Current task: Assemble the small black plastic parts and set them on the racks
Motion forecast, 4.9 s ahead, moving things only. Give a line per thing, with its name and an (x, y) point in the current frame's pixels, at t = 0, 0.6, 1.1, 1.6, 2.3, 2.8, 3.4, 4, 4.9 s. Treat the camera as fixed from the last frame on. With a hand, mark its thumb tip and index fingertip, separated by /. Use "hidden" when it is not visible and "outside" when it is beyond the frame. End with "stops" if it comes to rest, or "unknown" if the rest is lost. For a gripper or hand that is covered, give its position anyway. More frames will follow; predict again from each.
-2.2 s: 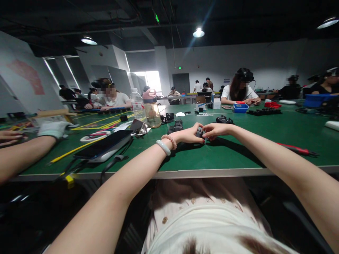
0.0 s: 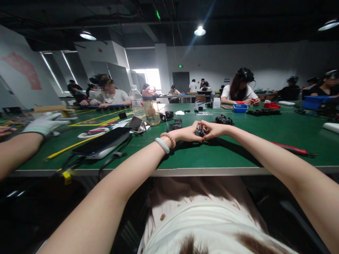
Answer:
left hand: (203, 141)/(202, 126) (204, 141)/(203, 127) (203, 141)/(202, 127) (203, 141)/(202, 127) (203, 141)/(202, 127) (203, 141)/(202, 128) (203, 141)/(204, 127) (203, 141)/(204, 127) (200, 131)/(198, 117)
right hand: (204, 140)/(201, 130) (204, 140)/(199, 130) (204, 139)/(195, 126) (204, 139)/(195, 127) (204, 138)/(195, 127) (203, 136)/(196, 129) (203, 134)/(200, 134) stops

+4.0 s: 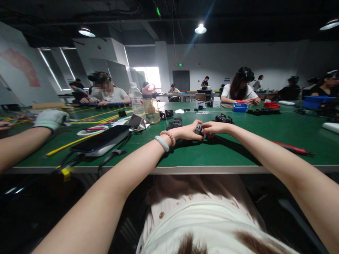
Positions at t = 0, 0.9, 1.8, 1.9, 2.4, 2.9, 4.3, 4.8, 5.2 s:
left hand: (202, 139)/(204, 125) (200, 129)/(198, 115) (202, 139)/(203, 123) (202, 139)/(203, 123) (201, 140)/(202, 124) (200, 140)/(202, 124) (200, 137)/(201, 126) (197, 134)/(199, 123) (194, 132)/(197, 122)

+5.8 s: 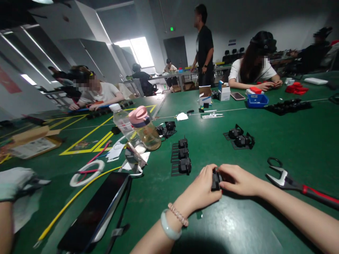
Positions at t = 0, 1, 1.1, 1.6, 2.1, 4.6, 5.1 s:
small black plastic part with pins: (216, 181) (216, 178) (216, 179) (216, 179) (216, 180) (212, 188) (212, 188)

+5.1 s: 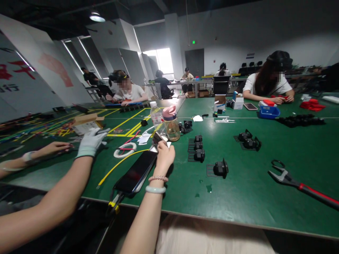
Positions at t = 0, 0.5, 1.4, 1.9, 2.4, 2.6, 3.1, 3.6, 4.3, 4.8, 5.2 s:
small black plastic part with pins: (219, 169) (219, 169) (222, 166) (224, 163) (221, 161) (221, 161) (220, 159) (215, 159) (215, 159) (217, 151) (214, 149)
left hand: (171, 145)/(166, 143) (199, 148)/(193, 139) (223, 169)/(223, 152) (226, 174)/(226, 149) (223, 171)/(226, 148) (223, 170)/(226, 148) (221, 167)/(227, 152) (207, 152)/(209, 143) (204, 143)/(204, 138) (217, 147)/(217, 137) (214, 153)/(218, 142)

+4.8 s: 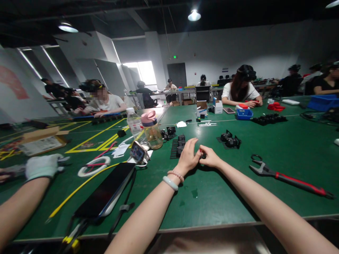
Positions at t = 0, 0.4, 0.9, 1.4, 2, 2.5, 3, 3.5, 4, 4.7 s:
left hand: (200, 150)/(199, 140) (198, 158)/(201, 145) (200, 164)/(203, 150) (200, 163)/(202, 151) (199, 163)/(202, 151) (200, 163)/(202, 150) (200, 163)/(202, 151) (199, 161)/(201, 149) stops
right hand: (202, 160)/(202, 156) (201, 160)/(199, 154) (202, 160)/(200, 155) (202, 161)/(200, 155) (201, 159)/(199, 154) (201, 157)/(199, 156) (201, 157)/(199, 154) (201, 161)/(198, 152) stops

